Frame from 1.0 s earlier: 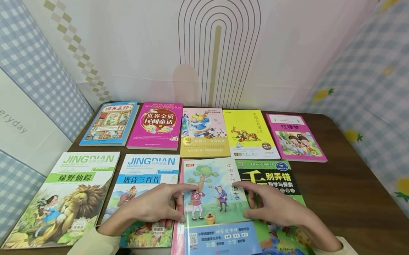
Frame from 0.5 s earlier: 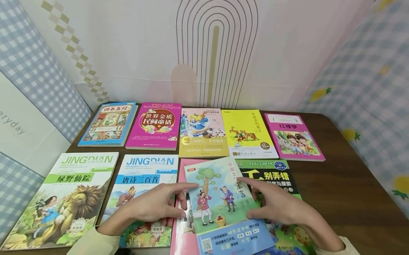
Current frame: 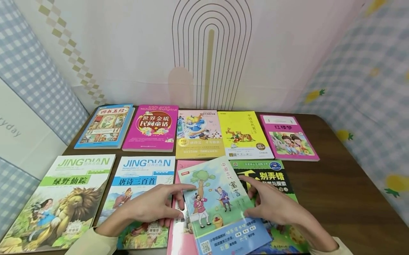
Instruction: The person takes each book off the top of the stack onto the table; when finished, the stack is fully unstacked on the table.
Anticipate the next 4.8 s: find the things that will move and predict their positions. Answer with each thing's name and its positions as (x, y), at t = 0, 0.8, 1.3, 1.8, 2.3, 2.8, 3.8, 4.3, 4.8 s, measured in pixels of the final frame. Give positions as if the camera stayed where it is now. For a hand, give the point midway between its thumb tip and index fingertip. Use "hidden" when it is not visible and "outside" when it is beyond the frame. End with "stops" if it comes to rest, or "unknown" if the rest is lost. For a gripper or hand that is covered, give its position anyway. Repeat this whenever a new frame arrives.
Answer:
light green and blue book with a tree and two figures on the cover: (224, 207) (224, 206) (228, 210) (231, 212) (236, 216) (250, 215) (299, 209) (320, 202) (350, 205)
right hand: (241, 194) (245, 210) (249, 213) (253, 212) (257, 211) (273, 215) (319, 206) (342, 201) (370, 200)

